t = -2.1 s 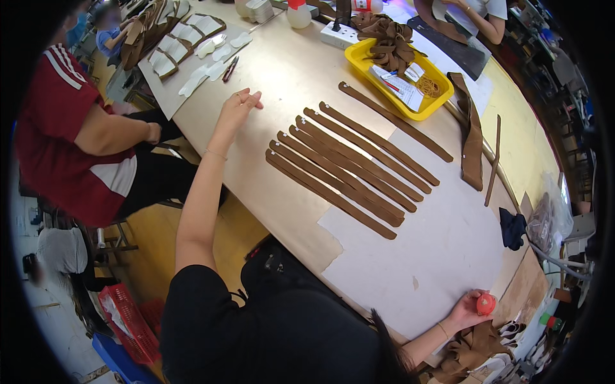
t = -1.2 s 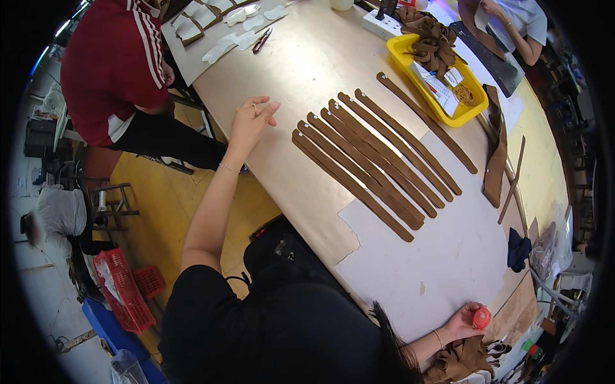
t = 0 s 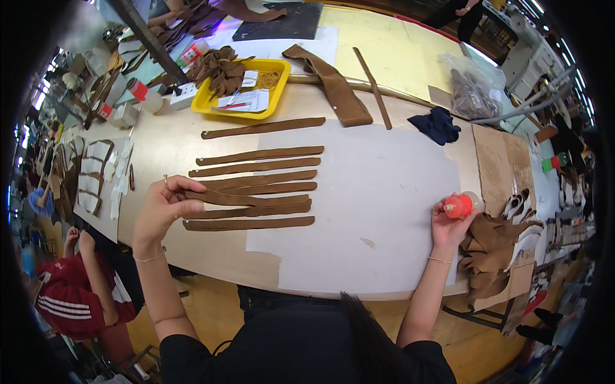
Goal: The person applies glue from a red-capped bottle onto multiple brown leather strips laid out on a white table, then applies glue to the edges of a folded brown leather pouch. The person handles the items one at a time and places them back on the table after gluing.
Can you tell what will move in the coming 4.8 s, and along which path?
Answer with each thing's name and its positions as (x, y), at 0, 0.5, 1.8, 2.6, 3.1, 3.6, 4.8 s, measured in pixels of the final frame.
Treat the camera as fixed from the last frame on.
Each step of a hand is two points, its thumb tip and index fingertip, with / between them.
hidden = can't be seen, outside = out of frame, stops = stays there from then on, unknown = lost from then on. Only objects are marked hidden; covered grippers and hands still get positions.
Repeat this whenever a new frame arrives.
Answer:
red-capped glue bottle: (461, 205) (457, 201) (457, 207) (455, 205) (429, 185) (407, 164) (404, 192)
brown leather strip: (248, 201) hidden (375, 222) (377, 203) stops
brown leather strip: (246, 212) hidden (360, 228) (358, 221) stops
left hand: (200, 201)/(200, 189) (334, 321)/(355, 310) (359, 155)/(356, 152) (343, 146)/(345, 129) (370, 176)/(376, 158) stops
right hand: (479, 209)/(460, 194) (476, 205)/(459, 192) (477, 210)/(458, 196) (476, 209)/(454, 193) (438, 188)/(430, 175) (392, 168)/(400, 162) (393, 198)/(398, 188)

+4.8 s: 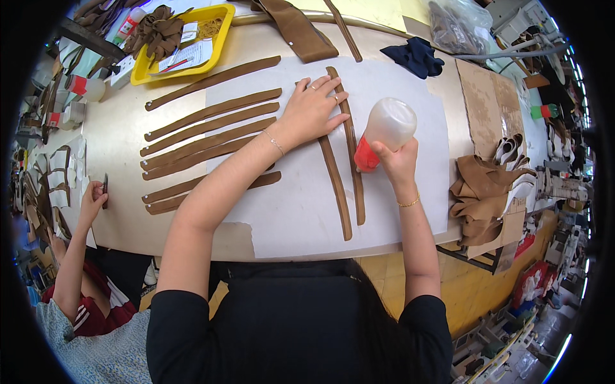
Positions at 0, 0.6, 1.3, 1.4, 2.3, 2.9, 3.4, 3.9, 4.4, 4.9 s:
red-capped glue bottle: (383, 133) (386, 163) (394, 206) (395, 208) (430, 97) (343, 30) (355, 32) (357, 39) (365, 63) (395, 112)
left hand: (344, 115)/(344, 94) (344, 114)/(344, 92) (344, 112)/(343, 91) (345, 112)/(344, 91) (329, 107)/(332, 89) (334, 105)/(333, 85) (334, 105)/(333, 85) (333, 105)/(333, 86) (333, 106)/(333, 85) (332, 98)/(332, 78)
right hand: (372, 142)/(376, 129) (373, 175)/(378, 157) (381, 222)/(400, 186) (381, 225)/(400, 189) (430, 99)/(429, 80) (322, 40)/(341, 29) (332, 41)/(350, 33) (335, 44)/(351, 39) (344, 71)/(361, 60) (396, 109)/(386, 101)

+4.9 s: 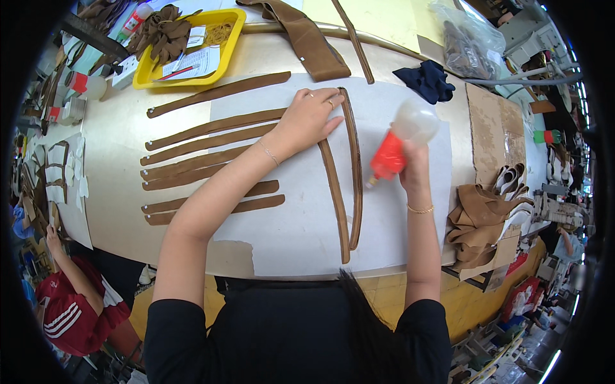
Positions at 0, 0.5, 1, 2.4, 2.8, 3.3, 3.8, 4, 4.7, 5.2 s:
red-capped glue bottle: (403, 140) (442, 156) (444, 158) (433, 147) (453, 156) (469, 169) (390, 100) (347, 67) (328, 69) (337, 65)
brown leather strip: (357, 167) (350, 167) (348, 168) (397, 64) stops
dark navy cloth: (426, 81) (426, 81) (426, 81) (427, 86) (465, 125) (459, 137) stops
left hand: (339, 119)/(341, 98) (338, 102)/(334, 83) (341, 102)/(339, 88) (423, 80)/(424, 74) (473, 117)/(477, 109) (429, 106)/(424, 90) (307, 149)/(310, 126) (312, 146)/(314, 123) (313, 146)/(316, 123) (312, 148)/(320, 123)
right hand: (404, 139)/(394, 127) (464, 158)/(433, 140) (463, 158)/(434, 141) (452, 148)/(426, 134) (472, 162)/(448, 143) (485, 175)/(466, 153) (393, 102)/(385, 90) (327, 77)/(340, 66) (305, 88)/(324, 68) (314, 76)/(329, 65)

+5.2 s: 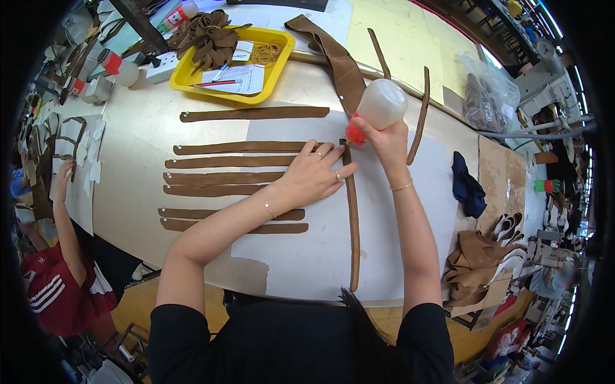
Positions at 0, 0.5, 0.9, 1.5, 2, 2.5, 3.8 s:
red-capped glue bottle: (376, 111) (374, 115) (378, 134) (384, 166) (385, 192) (387, 217) (385, 281)
left hand: (338, 183)/(350, 162) (335, 181)/(340, 161) (336, 179)/(340, 159) (339, 177)/(342, 157) (343, 181)/(343, 153) (346, 180)/(344, 152) (344, 175)/(341, 149)
right hand: (355, 118)/(367, 109) (353, 123)/(367, 112) (358, 142)/(372, 129) (364, 175)/(375, 165) (364, 204)/(376, 188) (365, 229)/(376, 214) (362, 293)/(386, 265)

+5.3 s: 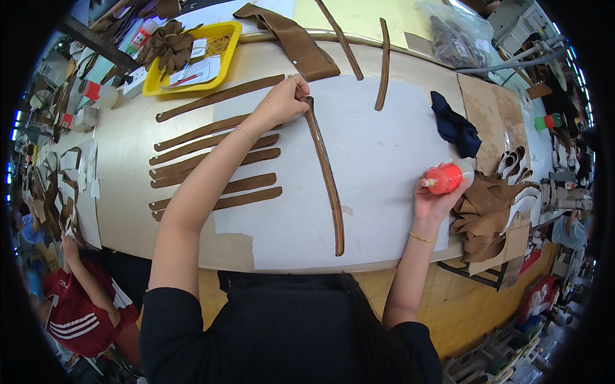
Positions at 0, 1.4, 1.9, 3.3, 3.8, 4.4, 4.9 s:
red-capped glue bottle: (448, 178) (440, 181) (461, 185) (462, 195) (478, 223) (531, 235) (536, 237)
brown leather strip: (328, 175) (389, 66) stops
dark navy cloth: (455, 127) (455, 127) (478, 126) (456, 128) (452, 124) stops
brown leather pouch with white lining: (488, 192) (488, 192) (488, 192) (488, 192) (488, 192) (483, 186) (503, 189)
left hand: (307, 108)/(307, 95) (431, 32)/(422, 14) (476, 118)/(480, 114) (447, 135)/(458, 103) (515, 185)/(512, 170) (526, 188)/(527, 180) (541, 176)/(538, 175)
right hand: (469, 182)/(446, 165) (460, 188)/(437, 168) (482, 192)/(456, 168) (481, 212)/(460, 176) (487, 245)/(482, 203) (541, 248)/(536, 220) (546, 244)/(536, 222)

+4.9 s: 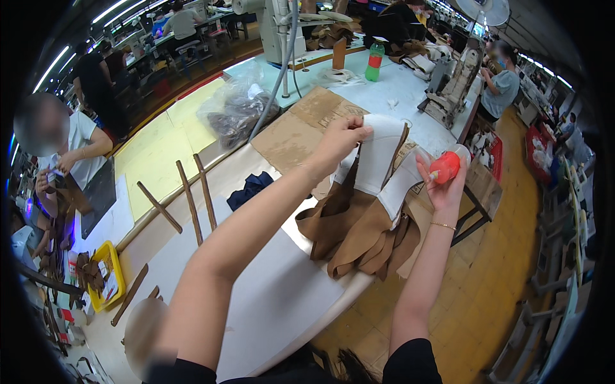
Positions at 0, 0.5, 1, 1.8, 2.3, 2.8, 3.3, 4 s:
red-capped glue bottle: (449, 164) (416, 178) (338, 192) (318, 312) (287, 293) (285, 296) (288, 267) (320, 248)
brown leather pouch with white lining: (354, 187) (256, 206) (179, 322) outside (233, 310) (239, 304) (202, 302) (204, 316)
left hand: (370, 130)/(367, 133) (226, 110)/(253, 98) (145, 299)/(129, 221) unknown
right hand: (464, 156)/(436, 154) (459, 156)/(394, 168) (479, 168)/(268, 124) (378, 293)/(275, 281) (290, 273)/(275, 285) (291, 275)/(276, 290) (313, 240)/(265, 260) (353, 209)/(287, 222)

